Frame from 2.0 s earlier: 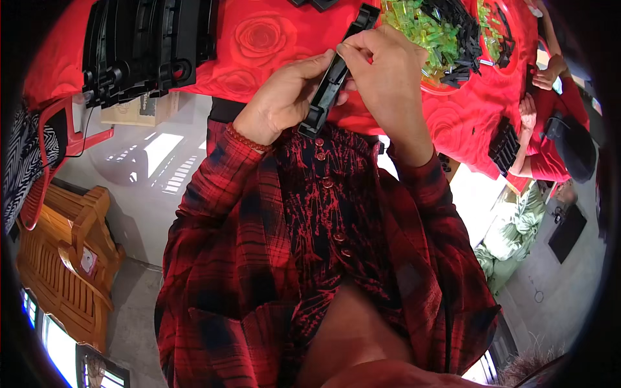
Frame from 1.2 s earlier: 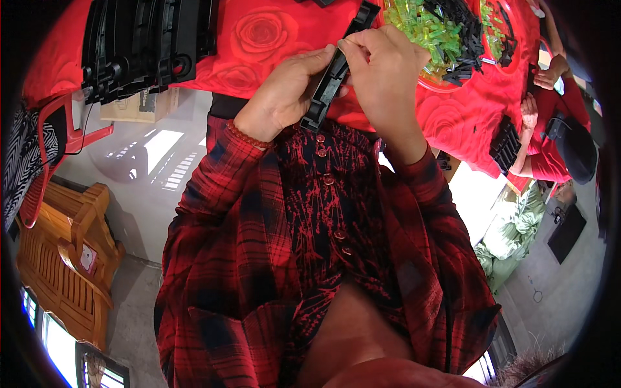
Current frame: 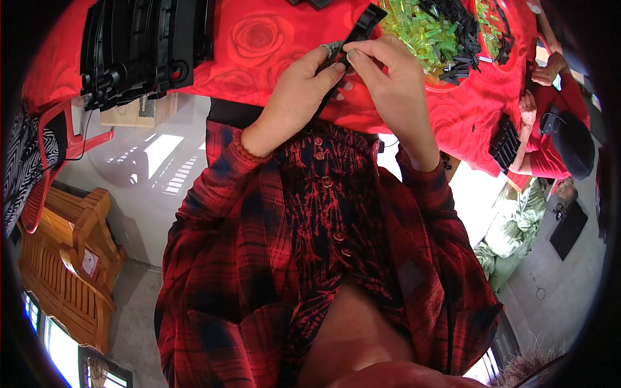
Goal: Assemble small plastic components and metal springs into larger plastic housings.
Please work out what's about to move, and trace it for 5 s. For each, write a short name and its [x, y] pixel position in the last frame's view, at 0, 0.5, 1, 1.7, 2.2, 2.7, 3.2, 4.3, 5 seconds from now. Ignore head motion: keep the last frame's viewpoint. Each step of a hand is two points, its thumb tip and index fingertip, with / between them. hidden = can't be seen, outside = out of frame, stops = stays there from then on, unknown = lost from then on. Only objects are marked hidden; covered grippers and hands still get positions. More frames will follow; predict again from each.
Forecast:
long black plastic housing: [342, 60] [339, 58] [343, 59] [342, 58] [343, 58] [340, 58] [344, 59] [345, 60] [330, 76]
left hand: [343, 66]/[351, 61] [335, 65]/[339, 68] [336, 69]/[339, 69] [337, 69]/[329, 60] [335, 68]/[333, 65] [335, 66]/[328, 70] [337, 68]/[333, 68] [344, 66]/[342, 72] [325, 84]/[329, 83]
right hand: [354, 53]/[350, 52] [369, 52]/[364, 37] [367, 49]/[372, 32] [345, 66]/[360, 39] [342, 69]/[360, 41] [335, 70]/[357, 43] [339, 71]/[362, 48] [345, 69]/[364, 45] [360, 71]/[372, 55]

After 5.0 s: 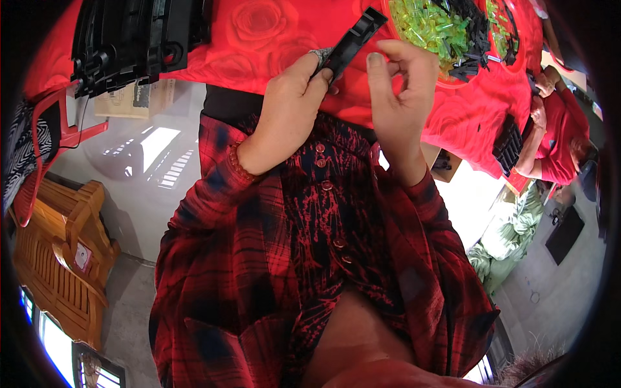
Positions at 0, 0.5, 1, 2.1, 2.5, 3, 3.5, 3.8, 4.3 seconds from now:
long black plastic housing: [334, 64] [326, 91] [330, 106] [334, 117] [333, 116] [332, 116] [333, 117] [333, 119] [337, 113]
left hand: [328, 73]/[333, 72] [325, 100]/[320, 91] [312, 113]/[336, 98] [304, 72]/[345, 104] [308, 73]/[344, 105] [310, 75]/[341, 106] [322, 109]/[342, 108] [329, 117]/[346, 115] [338, 116]/[341, 115]
right hand: [368, 59]/[381, 43] [339, 91]/[344, 86] [346, 95]/[349, 96] [357, 105]/[357, 106] [354, 106]/[355, 105] [345, 105]/[350, 107] [350, 104]/[354, 105] [349, 105]/[352, 105] [352, 109]/[350, 111]

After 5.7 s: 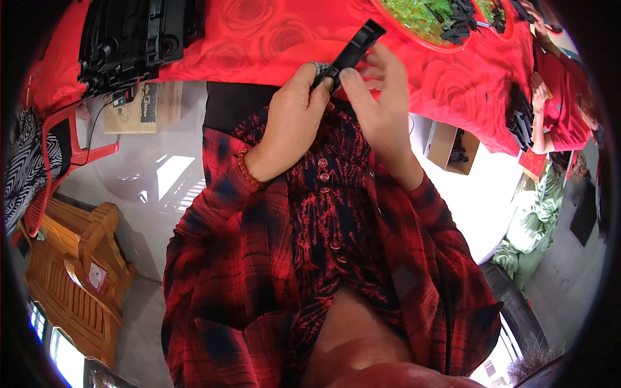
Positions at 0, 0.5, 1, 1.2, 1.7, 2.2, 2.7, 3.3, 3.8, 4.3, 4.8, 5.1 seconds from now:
long black plastic housing: [333, 73] [323, 68] [327, 68] [331, 69] [330, 75] [314, 74] [307, 68] [298, 30] [300, 45] [315, 46] stops
left hand: [329, 84]/[323, 85] [322, 77]/[314, 73] [326, 72]/[330, 72] [329, 74]/[332, 73] [328, 74]/[329, 82] [317, 74]/[315, 78] [289, 33]/[303, 40] [294, 26]/[312, 26] [301, 41]/[305, 44] [317, 51]/[311, 59] [321, 53]/[309, 55] [317, 52]/[306, 57]
right hand: [349, 73]/[366, 54] [330, 64]/[339, 55] [374, 38]/[355, 39] [355, 41]/[354, 40] [354, 54]/[357, 43] [371, 58]/[363, 45] [371, 64]/[363, 49] [349, 72]/[357, 53] [350, 59]/[342, 41] outside outside outside

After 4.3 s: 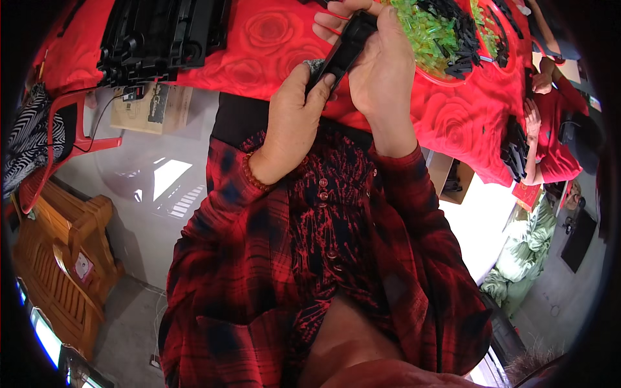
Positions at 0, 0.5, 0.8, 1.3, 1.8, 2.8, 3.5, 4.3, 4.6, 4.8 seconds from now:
long black plastic housing: [329, 75] [328, 79] [327, 78] [328, 83] [336, 66] [329, 82] [347, 88] [352, 93] [351, 91] [353, 83]
left hand: [329, 79]/[323, 85] [333, 81]/[322, 82] [330, 80]/[318, 83] [329, 74]/[338, 82] [261, 30]/[322, 44] [330, 83]/[334, 80] [343, 88]/[351, 90] [349, 100]/[350, 100] [343, 99]/[356, 93] [339, 91]/[350, 83]
right hand: [399, 9]/[352, 0] [395, 16]/[359, 11] [405, 27]/[374, 18] [381, 25]/[361, 20] [409, 33]/[386, 23] [395, 37]/[385, 28] [414, 24]/[378, 10] [410, 39]/[379, 26] [403, 27]/[376, 21] [400, 19]/[374, 15]

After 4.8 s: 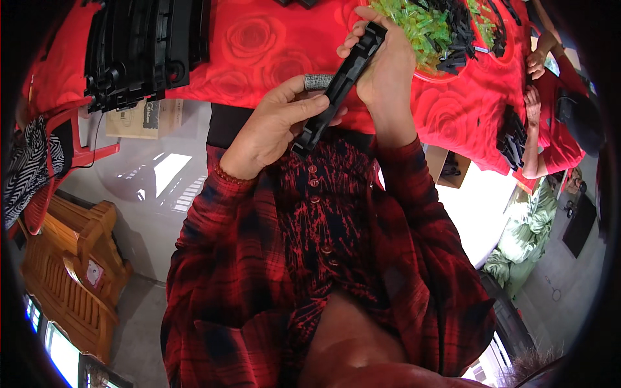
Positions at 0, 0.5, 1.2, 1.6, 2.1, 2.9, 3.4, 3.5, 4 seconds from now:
long black plastic housing: [339, 86] [338, 72] [331, 70] [326, 70] [328, 71] [328, 86] [320, 68] [306, 67] [299, 46]
left hand: [324, 98]/[336, 86] [327, 90]/[335, 77] [305, 70]/[334, 68] [324, 76]/[326, 83] [329, 78]/[329, 84] [328, 86]/[334, 89] [319, 78]/[322, 82] [307, 71]/[307, 75] [299, 48]/[287, 40]
right hand: [386, 16]/[359, 13] [394, 7]/outside outside outside [388, 9]/outside [364, 12]/[335, 13] [370, 9]/[349, 9] [385, 9]/[370, 7] outside

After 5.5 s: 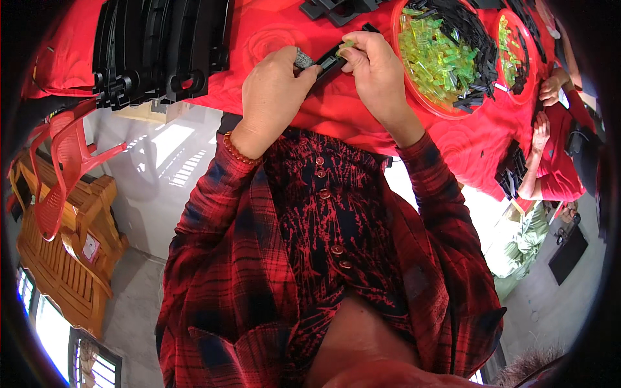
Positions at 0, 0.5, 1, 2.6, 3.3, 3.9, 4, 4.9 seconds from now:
long black plastic housing: [320, 68] [324, 69] [327, 70] [354, 106] [352, 147] [348, 145] [347, 147] [352, 144]
left hand: [316, 70]/[297, 73] [322, 67]/[298, 67] [324, 69]/[300, 71] [345, 114]/[341, 103] [326, 141]/[359, 141] [329, 125]/[361, 139] [332, 128]/[362, 141] [354, 133]/[357, 136]
right hand: [344, 52]/[346, 40] [343, 54]/[346, 43] [345, 58]/[346, 49] [404, 54]/[384, 35] [389, 79]/[373, 69] [373, 81]/[365, 69] [374, 82]/[367, 67] [399, 110]/[390, 87]

